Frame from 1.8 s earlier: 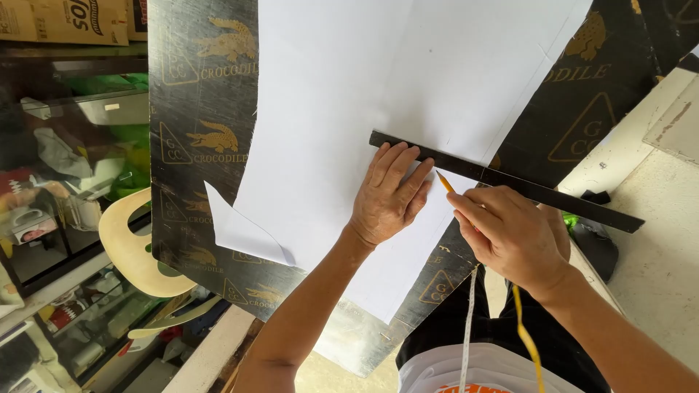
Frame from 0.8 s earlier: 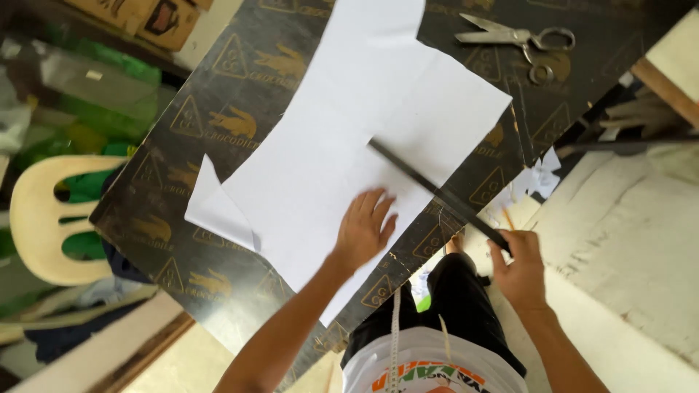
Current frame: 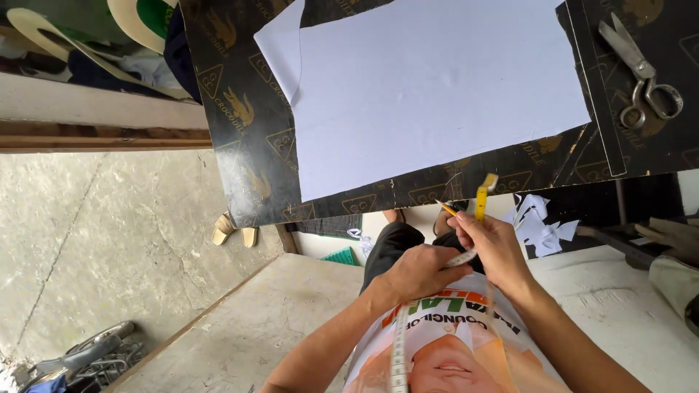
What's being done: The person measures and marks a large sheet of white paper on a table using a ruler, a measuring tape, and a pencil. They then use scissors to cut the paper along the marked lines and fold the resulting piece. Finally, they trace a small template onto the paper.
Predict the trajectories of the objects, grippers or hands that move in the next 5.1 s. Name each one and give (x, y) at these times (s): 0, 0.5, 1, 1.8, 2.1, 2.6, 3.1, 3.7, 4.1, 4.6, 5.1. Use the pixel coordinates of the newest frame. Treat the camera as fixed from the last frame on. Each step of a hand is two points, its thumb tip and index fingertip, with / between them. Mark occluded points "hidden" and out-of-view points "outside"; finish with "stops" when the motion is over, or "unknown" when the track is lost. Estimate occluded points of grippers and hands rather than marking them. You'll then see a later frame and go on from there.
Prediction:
yellow pencil: (452, 212) (472, 231) (490, 250) hidden hidden hidden hidden (438, 151) (436, 151) (434, 150) (446, 137)
yellow and white measuring tape: (470, 251) (417, 240) (410, 214) (422, 199) (411, 204) (414, 205) (360, 172) (351, 171) (350, 164) (355, 166) (355, 166)
left hand: (466, 270)/(459, 267) (429, 181)/(441, 182) (393, 153)/(408, 168) (425, 140)/(415, 144) (423, 139)/(416, 145) (422, 140)/(416, 144) (340, 165)/(337, 170) (324, 164)/(319, 166) (318, 156)/(316, 157) (319, 162)/(326, 156) (323, 156)/(329, 155)
right hand: (458, 214)/(450, 225) (402, 261)/(408, 277) (476, 266)/(493, 237) (443, 153)/(440, 132) (445, 150)/(437, 130) (444, 151)/(438, 129) (438, 156)/(427, 131) (436, 158)/(429, 136) (434, 155)/(425, 132) (432, 158)/(425, 135) (442, 138)/(435, 121)

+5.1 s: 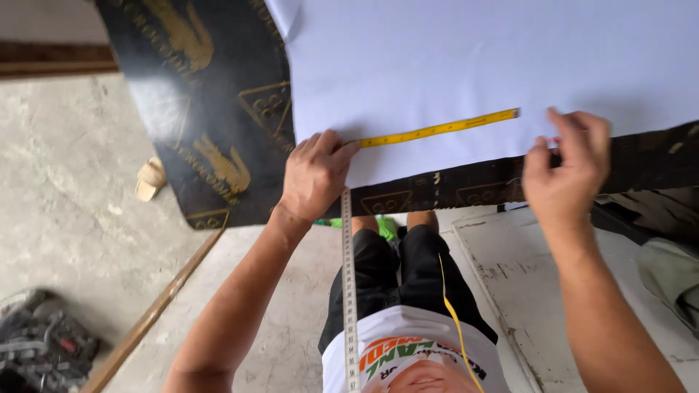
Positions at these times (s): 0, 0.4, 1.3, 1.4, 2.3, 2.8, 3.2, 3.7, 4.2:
yellow pencil: (560, 142) (547, 145) (521, 150) (521, 150) (514, 150) (511, 150) (561, 169) (406, 162) (405, 159)
yellow and white measuring tape: (369, 142) (383, 142) (387, 144) (387, 144) (368, 146) stops
left hand: (347, 145)/(356, 144) (353, 150)/(363, 145) (363, 149)/(368, 143) (363, 150)/(368, 143) (352, 147)/(359, 141) (344, 150)/(364, 144) (342, 146)/(363, 145) (354, 153)/(363, 147) (355, 152)/(359, 146)
right hand: (549, 141)/(548, 113) (486, 152)/(508, 119) (497, 150)/(523, 115) (497, 151)/(523, 116) (490, 149)/(511, 120) (486, 151)/(508, 119) (546, 141)/(524, 126) (382, 152)/(377, 147) (381, 147)/(377, 147)

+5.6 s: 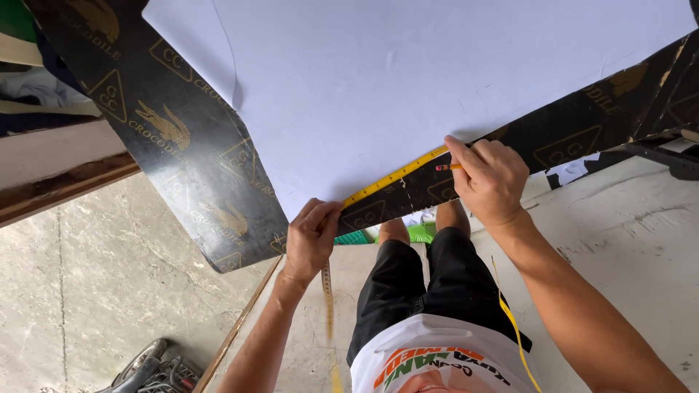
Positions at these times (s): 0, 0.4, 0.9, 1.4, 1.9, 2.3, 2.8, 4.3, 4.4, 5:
long black ruler: hidden hidden hidden hidden hidden hidden hidden hidden outside (650, 125)
yellow pencil: (453, 167) (469, 169) (465, 168) (468, 167) (465, 167) (467, 165) (375, 203) hidden outside (682, 249)
yellow and white measuring tape: (352, 200) (374, 191) (386, 189) (386, 194) (294, 214) (285, 218) (234, 239) outside stops
left hand: (338, 212)/(342, 205) (334, 212)/(338, 205) (338, 208)/(339, 201) (338, 208)/(337, 197) (323, 202)/(321, 197) (323, 207)/(332, 197) (325, 207)/(331, 196) (363, 287)/(358, 269) (361, 284)/(357, 268) (325, 265)/(326, 251)
right hand: (459, 151)/(448, 144) (474, 148)/(465, 146) (470, 162)/(462, 140) (471, 163)/(467, 138) (466, 162)/(460, 139) (472, 166)/(458, 140) (361, 200)/(355, 196) unknown

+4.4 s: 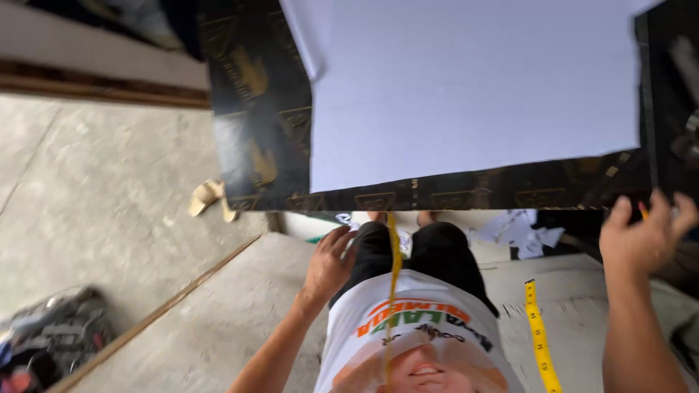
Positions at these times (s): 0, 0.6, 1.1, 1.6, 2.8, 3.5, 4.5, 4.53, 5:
long black ruler: (657, 98) (594, 193) (361, 196) (361, 189) (360, 191) (508, 125) (456, 134) stops
yellow pencil: (644, 214) (593, 289) (395, 273) (413, 237) (405, 282) hidden (616, 118) (617, 120) (573, 127)
left hand: (355, 246)/(356, 232) (337, 216)/(344, 204) (366, 187)/(356, 151) (369, 191)/(360, 147) (368, 190)/(359, 147) (295, 150)/(272, 129) (489, 132)/(431, 134) stops
right hand: (627, 202)/(647, 197) (555, 269)/(551, 275) (373, 269)/(379, 276) (411, 229)/(401, 231) (408, 260)/(398, 255) (568, 161)/(564, 157) (585, 101)/(560, 100) (587, 104)/(563, 104) (572, 106)/(567, 114)

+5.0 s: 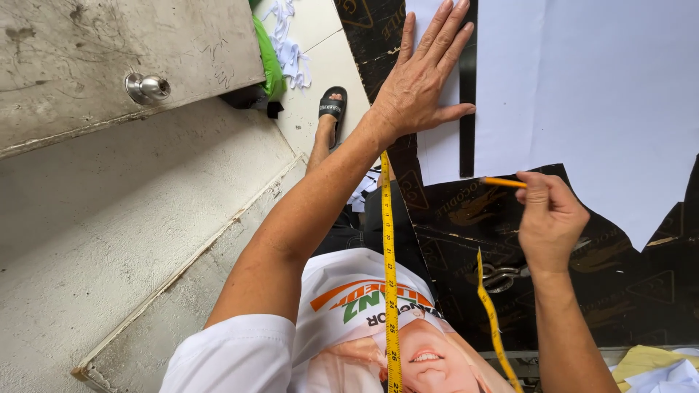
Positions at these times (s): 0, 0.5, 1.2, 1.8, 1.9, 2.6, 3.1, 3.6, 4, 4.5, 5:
long black ruler: (467, 68) (469, 38) (466, 48) (465, 44) (465, 36) (469, 49) (485, 56) (486, 56) (464, 43) (467, 46) (465, 60)
yellow pencil: (508, 182) (498, 182) (494, 176) (512, 172) (507, 170) (484, 157) hidden hidden hidden hidden (494, 146)
left hand: (477, 107)/(471, 22) (477, 115)/(473, 17) (474, 115)/(467, 23) (479, 101)/(469, 15) (477, 88)/(470, 15) (461, 81)/(462, 26) (458, 76)/(458, 25) (480, 114)/(488, 50) (478, 116)/(476, 46) (475, 119)/(478, 40) (480, 126)/(472, 41)
right hand: (535, 173)/(521, 173) (492, 178)/(492, 176) (488, 179)/(487, 170) (520, 163)/(505, 170) (488, 165)/(492, 161) (470, 173)/(491, 161) (467, 176)/(478, 168) (568, 112)/(580, 97) (516, 129)/(539, 102) (522, 130)/(545, 102) (476, 166)/(492, 133)

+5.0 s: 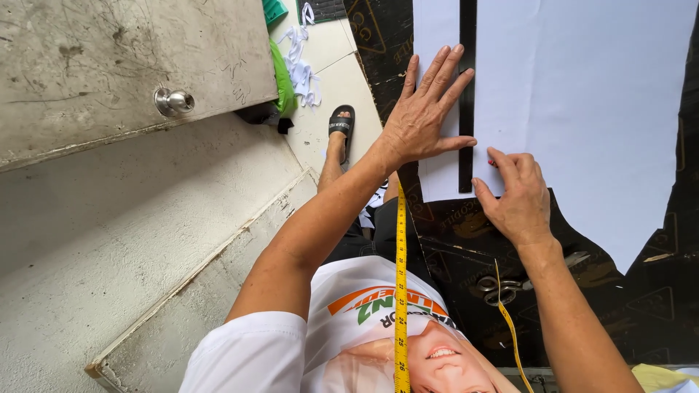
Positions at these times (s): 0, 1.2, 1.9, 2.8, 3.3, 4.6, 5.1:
long black ruler: (466, 85) (465, 84) (465, 64) (468, 79) stops
yellow pencil: (493, 163) hidden (479, 178) stops
left hand: (480, 144)/(473, 69) (478, 134)/(471, 58) outside (467, 89)/(469, 31) (474, 113)/(474, 42) stops
right hand: (477, 181)/(491, 150) (466, 194)/(487, 153) (460, 196)/(482, 160) (463, 192)/(480, 156) (470, 191)/(482, 159) stops

